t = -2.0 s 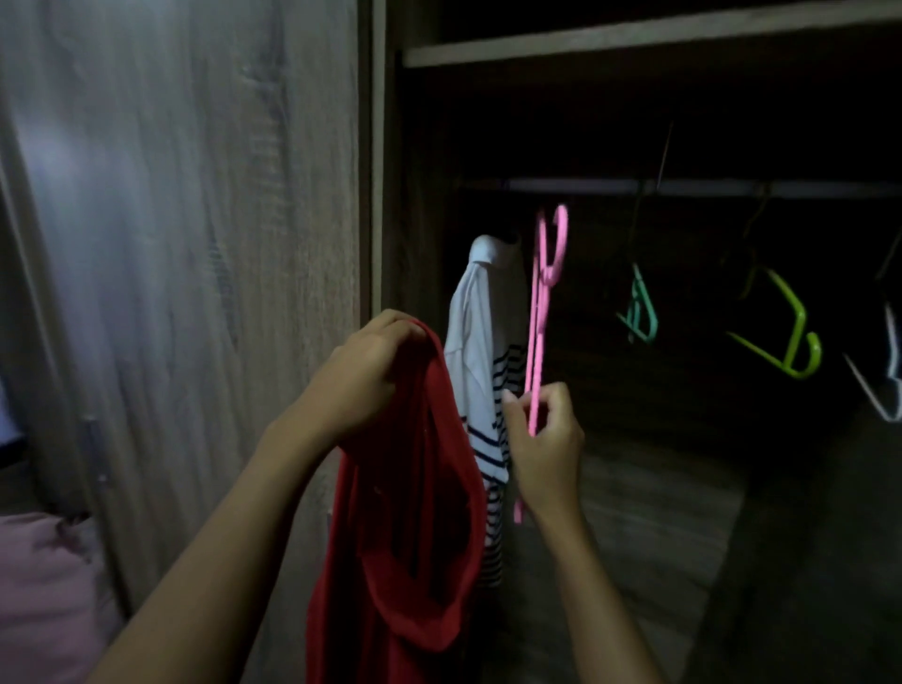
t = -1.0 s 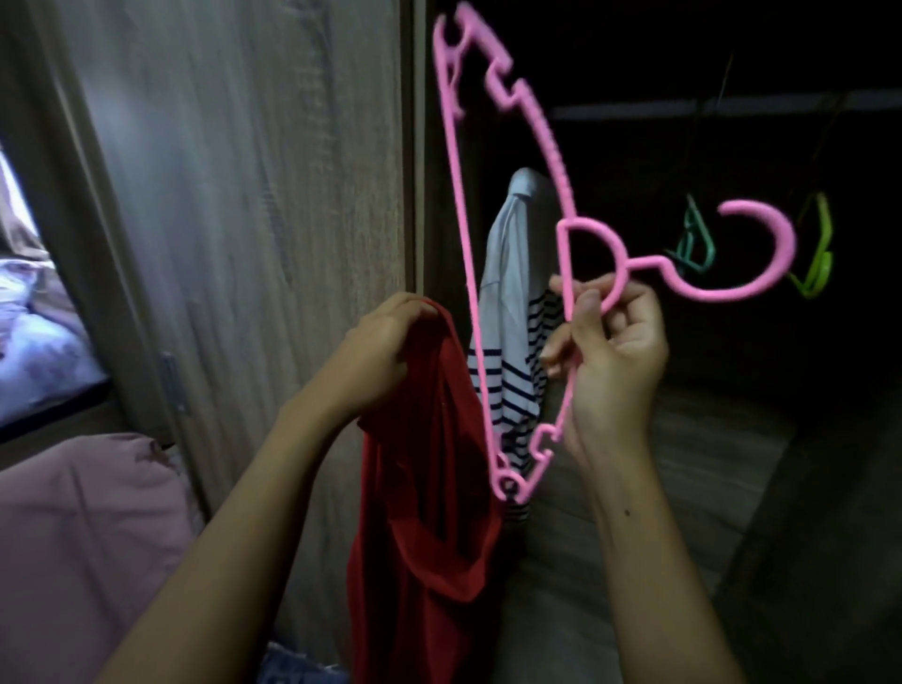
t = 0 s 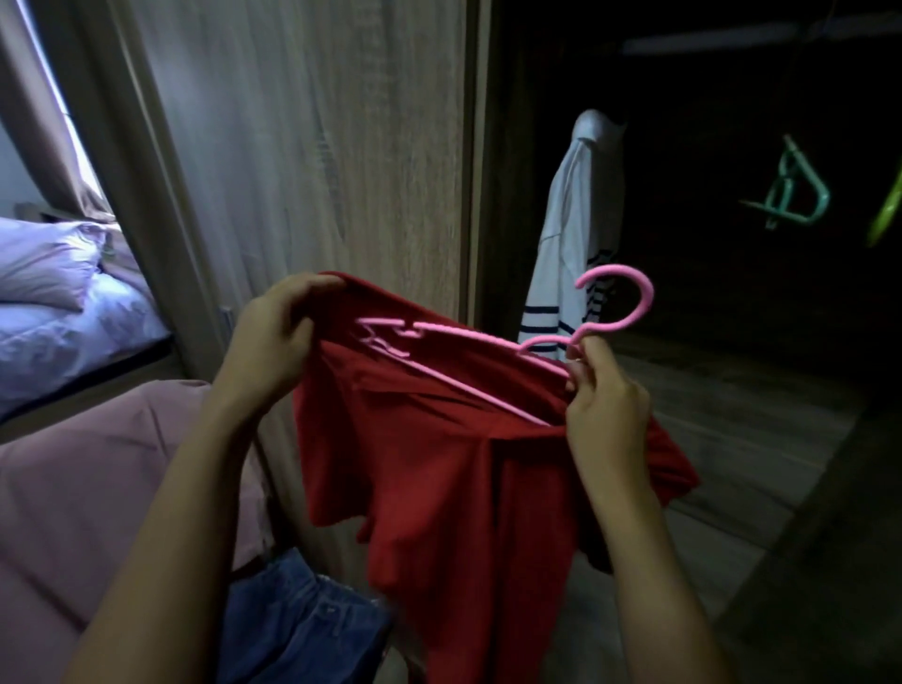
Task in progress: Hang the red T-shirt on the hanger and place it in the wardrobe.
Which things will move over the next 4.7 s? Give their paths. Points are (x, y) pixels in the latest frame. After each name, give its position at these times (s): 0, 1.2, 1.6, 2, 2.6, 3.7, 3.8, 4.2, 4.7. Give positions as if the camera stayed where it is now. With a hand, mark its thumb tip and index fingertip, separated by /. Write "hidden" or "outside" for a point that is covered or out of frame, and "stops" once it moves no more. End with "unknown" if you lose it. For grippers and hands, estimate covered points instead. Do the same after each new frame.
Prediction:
red polo shirt with striped collar trim: (472, 487) (478, 536) (484, 532) (447, 534) (469, 523) (509, 534) (511, 531) (506, 537) (503, 532)
pink plastic hanger: (533, 372) (502, 405) (496, 402) (486, 416) (471, 388) (495, 379) (504, 373) (503, 377) (500, 387)
left hand: (300, 329)/(338, 280) (424, 374)/(450, 329) (416, 368)/(407, 371) (397, 362)/(405, 356) (367, 368)/(376, 355) (412, 373)/(413, 366) (419, 363)/(419, 353) (395, 351)/(404, 351) (415, 367)/(415, 362)
right hand: (582, 359)/(567, 336) (535, 386)/(524, 350) (531, 376)/(512, 368) (552, 450)/(569, 467) (570, 387)/(558, 380) (570, 379)/(569, 367) (562, 370)/(561, 354) (560, 374)/(563, 357) (578, 354)/(557, 376)

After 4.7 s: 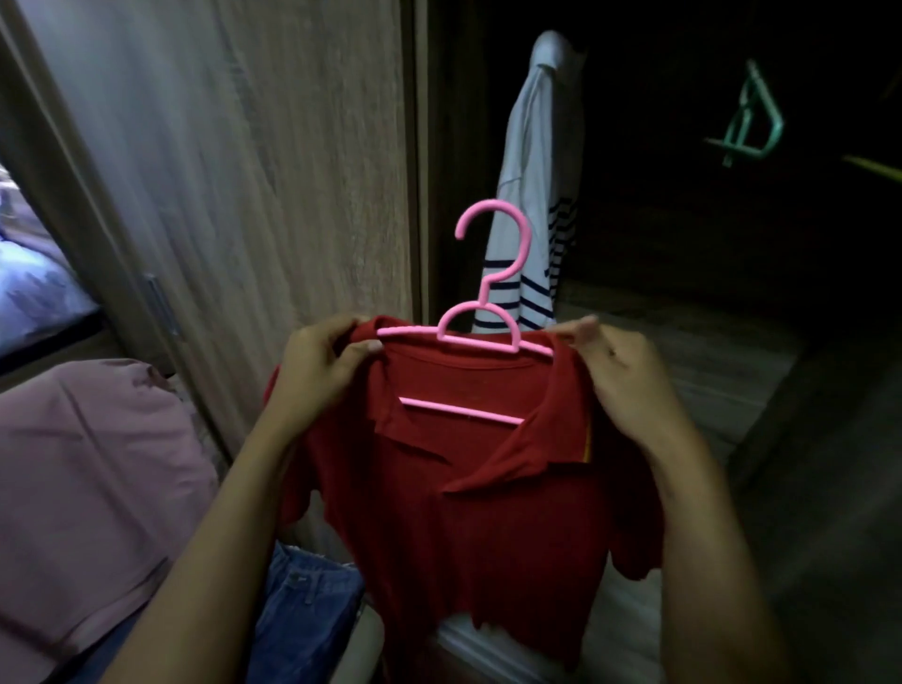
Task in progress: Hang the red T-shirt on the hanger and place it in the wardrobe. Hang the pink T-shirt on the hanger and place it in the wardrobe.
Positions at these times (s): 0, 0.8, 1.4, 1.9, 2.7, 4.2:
red polo shirt with striped collar trim: (479, 508) (648, 624) (645, 544) (628, 330) (617, 247) hidden
pink plastic hanger: (474, 355) (628, 429) (666, 361) (681, 104) outside hidden
left hand: (380, 336)/(381, 331) (504, 408)/(509, 378) (533, 304)/(555, 277) (541, 174)/(560, 115) (537, 110)/(556, 60) outside
right hand: (556, 317)/(534, 341) (719, 481)/(715, 494) (690, 436)/(671, 431) (666, 169)/(651, 169) (658, 51)/(665, 50) (173, 392)/(162, 378)

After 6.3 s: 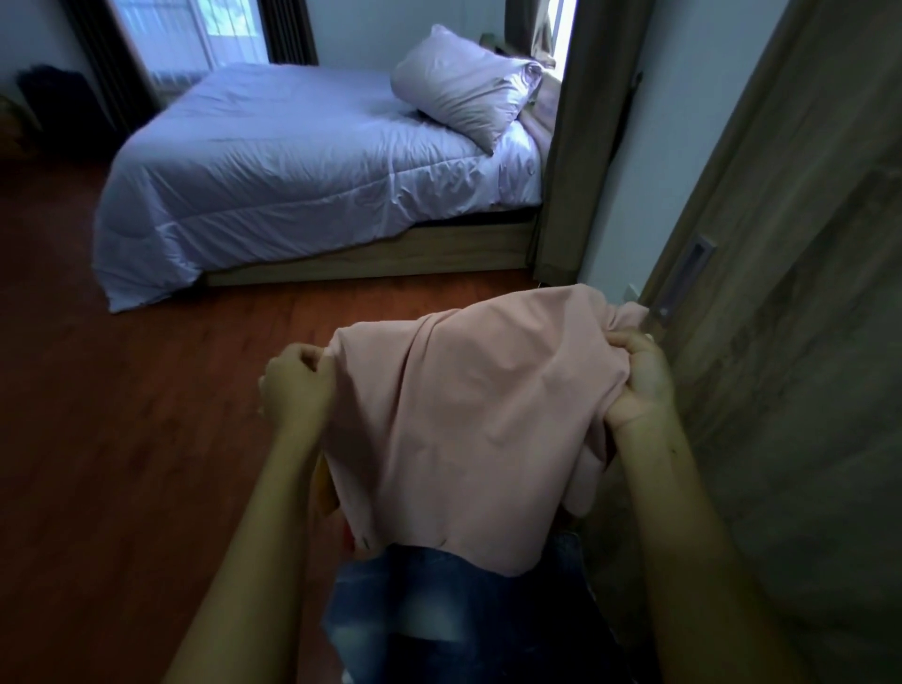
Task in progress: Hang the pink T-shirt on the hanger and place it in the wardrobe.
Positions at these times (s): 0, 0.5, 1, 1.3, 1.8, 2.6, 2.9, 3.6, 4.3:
pink polo shirt: hidden hidden (457, 483) (458, 487) (455, 473) (498, 467) (512, 470) (506, 495) outside

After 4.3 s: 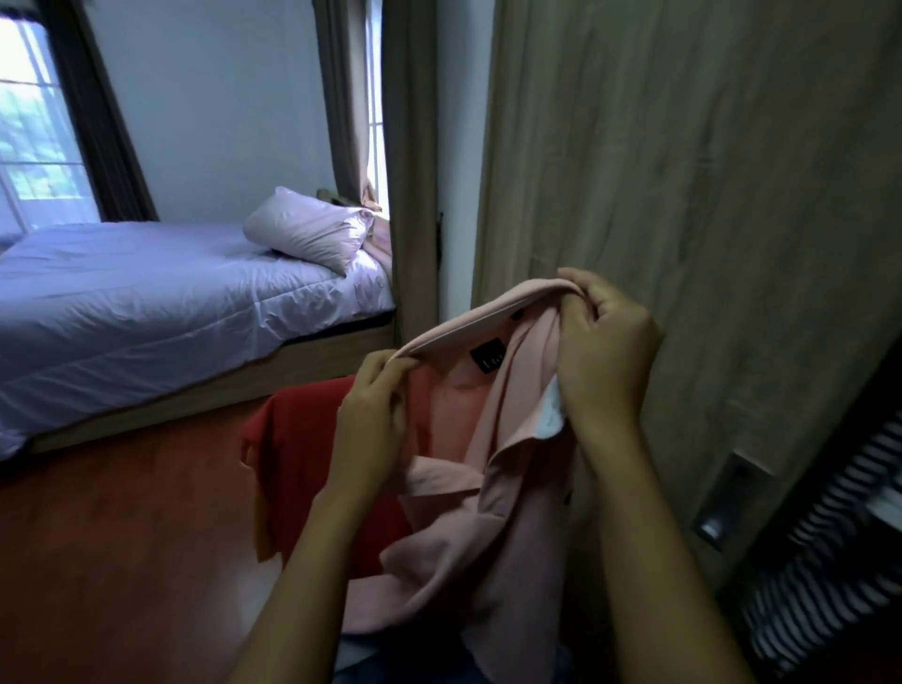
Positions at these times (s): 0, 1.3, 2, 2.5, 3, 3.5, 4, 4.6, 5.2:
pink polo shirt: (486, 494) outside hidden outside outside outside outside outside outside

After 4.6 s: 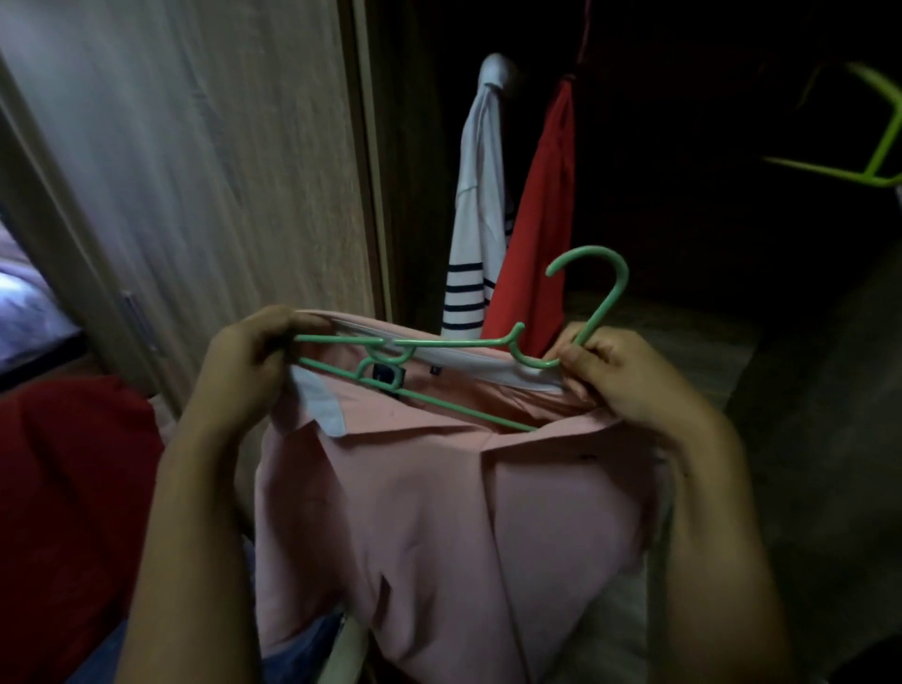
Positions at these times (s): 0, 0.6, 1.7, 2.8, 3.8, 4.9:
pink polo shirt: (458, 515) (442, 519) (431, 530) (464, 565) (679, 660) (675, 274)
teal green plastic hanger: (500, 374) (471, 383) (458, 401) (442, 397) (691, 457) outside
left hand: (276, 365)/(335, 328) (404, 344)/(446, 329) (355, 393)/(361, 376) (343, 389)/(352, 383) (518, 430)/(538, 416) (610, 140)/(612, 130)
right hand: (558, 346)/(555, 371) (490, 348)/(492, 378) (639, 293)/(584, 319) (518, 398)/(526, 397) (743, 498)/(756, 483) (715, 43)/(711, 41)

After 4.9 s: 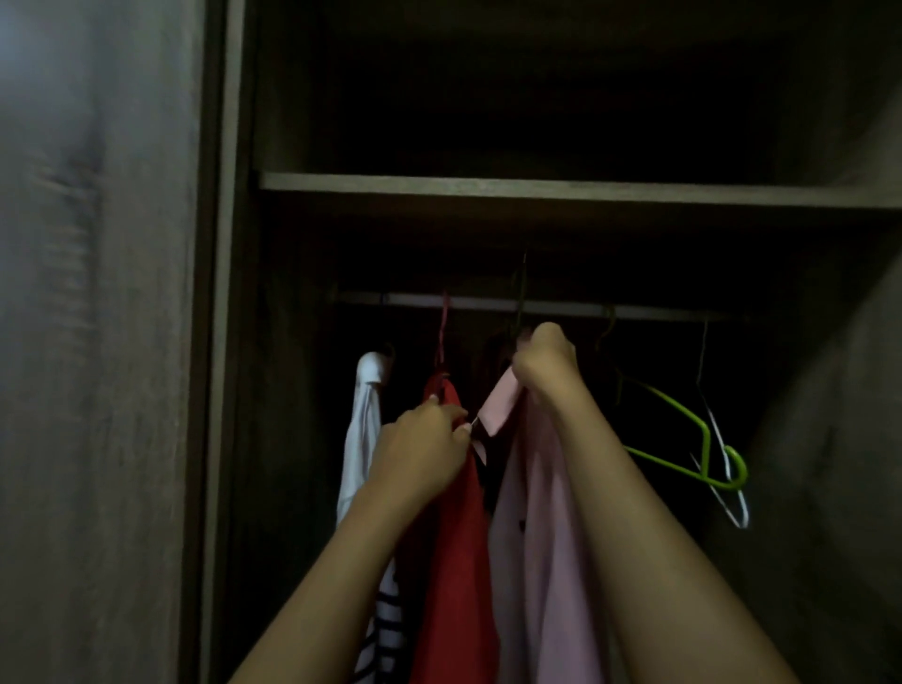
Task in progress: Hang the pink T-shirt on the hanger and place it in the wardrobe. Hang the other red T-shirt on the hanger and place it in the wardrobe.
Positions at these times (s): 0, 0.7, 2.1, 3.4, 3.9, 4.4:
pink polo shirt: (543, 543) (507, 515) hidden hidden hidden hidden
left hand: (465, 421)/(465, 407) (437, 381)/(438, 363) unknown
right hand: (530, 351)/(526, 346) (510, 341)/(515, 339) outside outside unknown

